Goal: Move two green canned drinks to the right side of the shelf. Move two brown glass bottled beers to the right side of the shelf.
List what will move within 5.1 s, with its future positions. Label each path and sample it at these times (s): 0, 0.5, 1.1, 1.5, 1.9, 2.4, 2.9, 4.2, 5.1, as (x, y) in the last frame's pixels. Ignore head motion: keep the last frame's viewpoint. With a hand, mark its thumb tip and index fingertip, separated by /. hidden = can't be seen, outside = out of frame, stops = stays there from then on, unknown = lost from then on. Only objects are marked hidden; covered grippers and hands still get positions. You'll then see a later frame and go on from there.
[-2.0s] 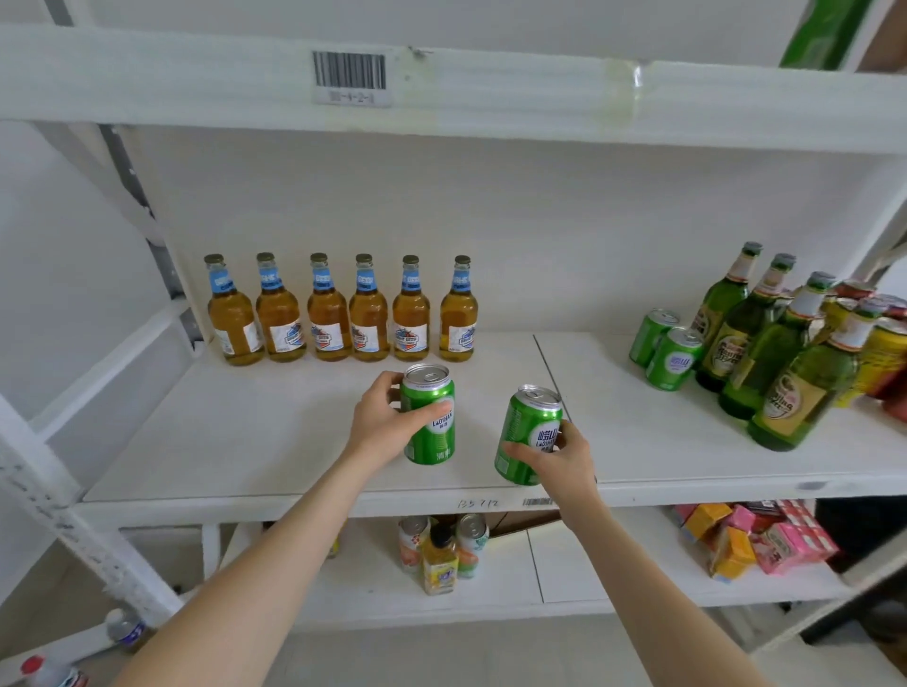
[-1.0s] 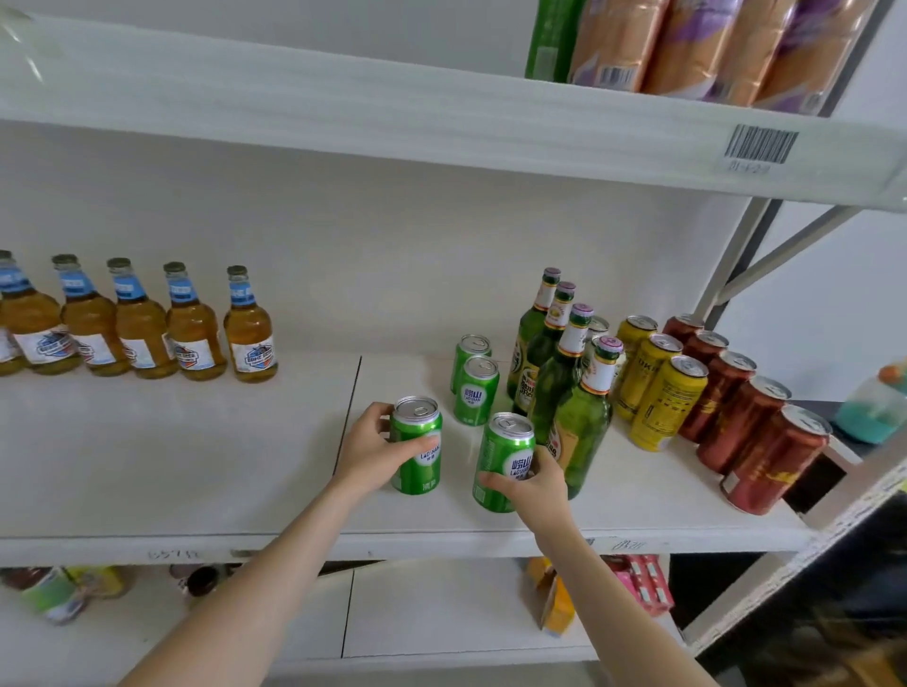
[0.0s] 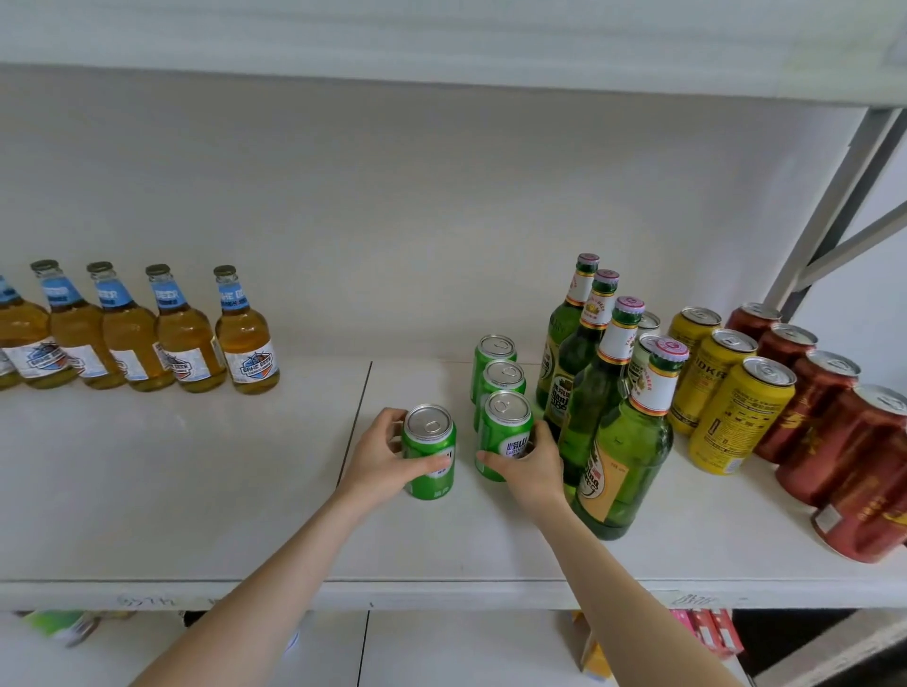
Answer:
green drink can: (428, 452) (428, 452) (469, 501) (508, 498) (509, 479) (509, 477) (519, 471) stops
left hand: (450, 464)/(420, 422) (441, 457)/(422, 429) (480, 513)/(463, 471) (525, 512)/(499, 474) (518, 487)/(494, 468) (525, 487)/(494, 469) (478, 482)/(459, 460) (86, 590)/(102, 511) (132, 379)/(129, 333)
right hand: (477, 456)/(513, 422) (480, 474)/(533, 435) (471, 554)/(497, 502) (505, 543)/(525, 503) (504, 520)/(522, 482) (504, 520)/(525, 482) (512, 524)/(546, 486) (173, 581)/(234, 502) (195, 387)/(245, 343)

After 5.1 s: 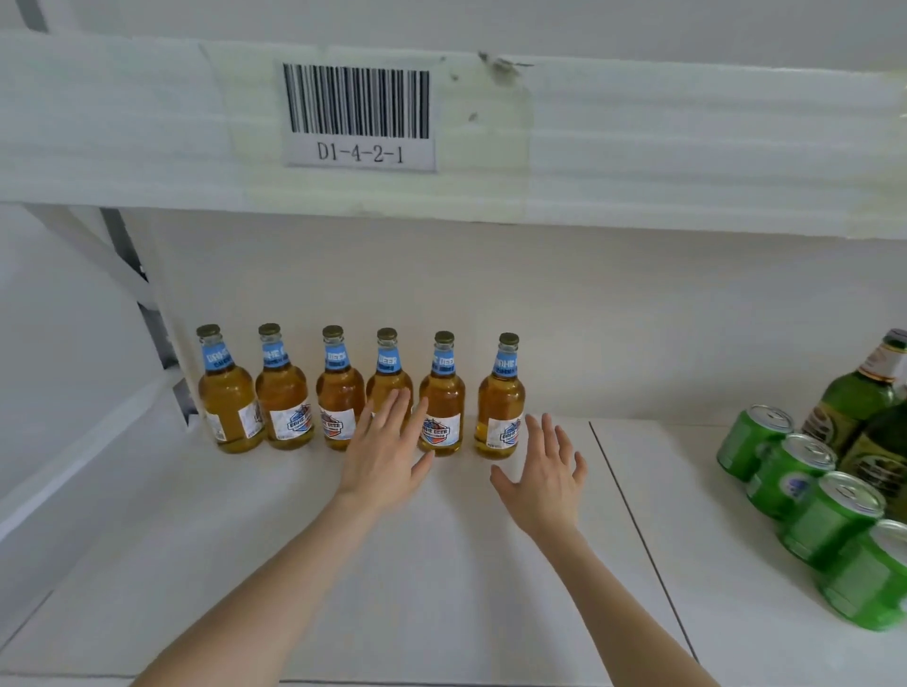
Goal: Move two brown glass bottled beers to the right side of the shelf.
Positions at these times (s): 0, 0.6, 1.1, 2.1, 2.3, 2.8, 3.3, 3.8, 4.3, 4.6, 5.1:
brown beer bottle with blue neck label: (500, 405) (500, 403) (504, 413) (513, 551) (534, 601) (738, 672) (855, 636) (761, 483) (722, 437) (712, 428) (709, 428)
brown beer bottle with blue neck label: (441, 404) (443, 404) (445, 415) (372, 548) (382, 592) (546, 659) (691, 621) (664, 482) (652, 437) (651, 426) (651, 423)
left hand: (429, 450)/(417, 401) (458, 370)/(444, 357) (460, 377)/(447, 370) (381, 469)/(373, 455) (398, 510)/(387, 486) (586, 577)/(549, 552) (730, 545)/(686, 531) (693, 430)/(662, 422) (673, 397)/(649, 391) stops
right hand: (494, 459)/(533, 413) (474, 412)/(507, 388) (478, 424)/(507, 397) (475, 554)/(509, 517) (492, 604)/(533, 557) (697, 685)/(715, 613) (816, 641)/(825, 585) (731, 487)/(745, 459) (693, 440)/(716, 416) (684, 432)/(710, 408) (680, 437)/(706, 408)

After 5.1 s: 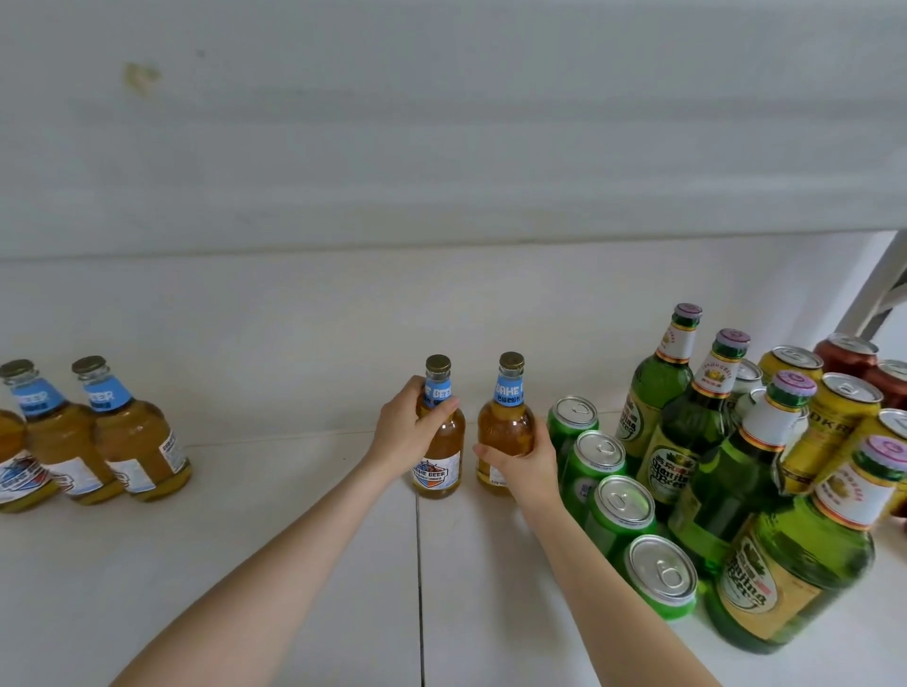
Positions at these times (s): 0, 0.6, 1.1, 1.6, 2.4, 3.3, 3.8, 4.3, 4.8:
left hand: (455, 399)/(442, 389) (448, 479)/(425, 440) (459, 476)/(434, 438) (460, 474)/(436, 437) (373, 556)/(361, 510) outside outside outside outside
right hand: (472, 447)/(512, 408) (494, 465)/(520, 431) (495, 460)/(521, 429) (496, 460)/(523, 431) (462, 560)/(508, 504) outside outside outside (15, 534)/(89, 461)

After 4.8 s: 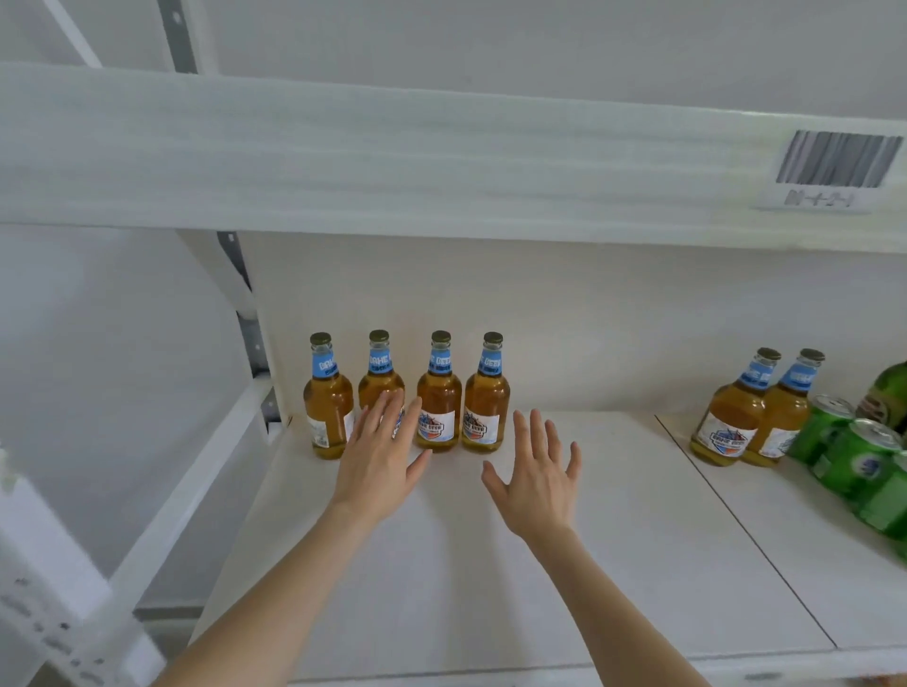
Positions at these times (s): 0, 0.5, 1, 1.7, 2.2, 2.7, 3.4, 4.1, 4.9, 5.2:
brown beer bottle with blue neck label: (486, 402) (487, 400) (492, 403) (494, 441) (481, 520) (543, 578) (895, 671) outside (840, 461) (838, 457)
brown beer bottle with blue neck label: (438, 401) (441, 399) (439, 404) (409, 460) (372, 542) (408, 605) (733, 683) (805, 524) (810, 461) (800, 459)
left hand: (426, 452)/(411, 402) (453, 388)/(431, 348) (456, 374)/(441, 364) (414, 403)/(395, 385) (380, 470)/(365, 438) (427, 525)/(413, 489) (765, 593)/(724, 561) (834, 467)/(795, 445) (813, 431)/(805, 414) (811, 433)/(788, 410)
right hand: (486, 456)/(521, 408) (473, 419)/(503, 386) (473, 421)/(492, 389) (473, 446)/(491, 425) (456, 526)/(479, 497) (514, 584)/(536, 547) (860, 671)/(853, 615) (878, 517)/(890, 490) (814, 480)/(825, 446) (809, 478)/(823, 441)

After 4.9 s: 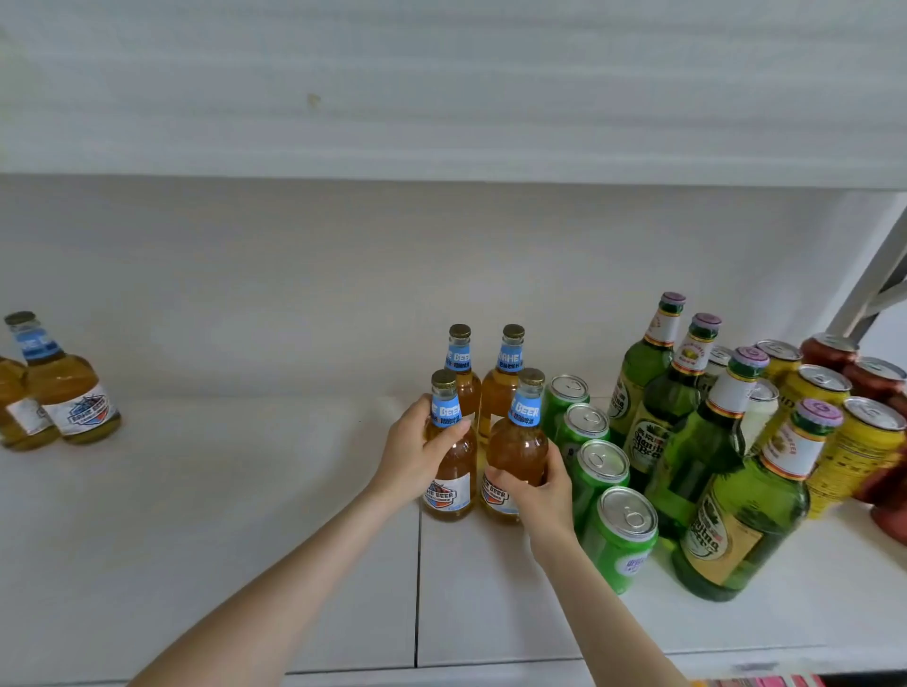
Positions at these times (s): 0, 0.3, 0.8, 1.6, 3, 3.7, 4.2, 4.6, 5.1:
brown beer bottle with blue neck label: (448, 453) (451, 451) (453, 453) (456, 438) stops
left hand: (467, 419)/(460, 399) (471, 421)/(465, 395) (458, 448)/(442, 424) (461, 482)/(440, 448) (358, 523)/(344, 480) (120, 578)/(137, 526) (44, 518)/(51, 465) outside outside
right hand: (485, 473)/(517, 435) (483, 472)/(513, 429) (487, 492)/(528, 443) (498, 474)/(524, 443) (450, 512)/(504, 471) (231, 561)/(297, 501) (109, 500)/(192, 453) (26, 457)/(99, 413) (31, 419)/(95, 374)

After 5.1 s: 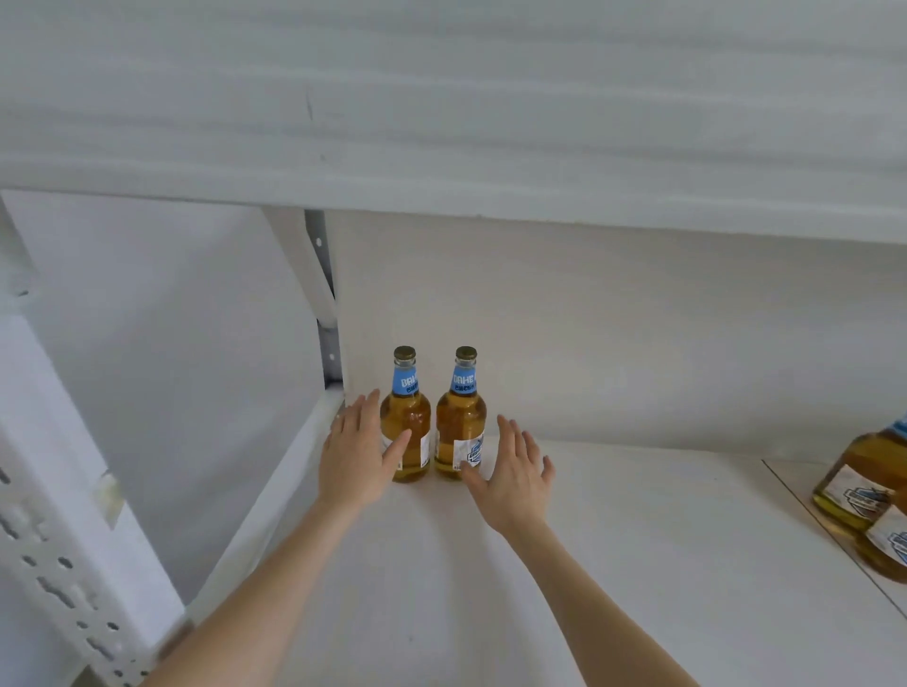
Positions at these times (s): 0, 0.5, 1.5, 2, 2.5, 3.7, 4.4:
brown beer bottle with blue neck label: (461, 421) (460, 421) (500, 527) (538, 602) (724, 668) outside outside
brown beer bottle with blue neck label: (405, 422) (406, 424) (385, 546) (406, 617) (547, 678) outside outside
left hand: (407, 426)/(374, 388) (424, 391)/(410, 379) (392, 482)/(386, 468) (419, 542)/(411, 523) (584, 602)/(554, 569) outside outside
right hand: (466, 455)/(506, 412) (436, 444)/(466, 413) (465, 545)/(500, 505) (494, 624)/(536, 575) outside/(710, 632) outside outside

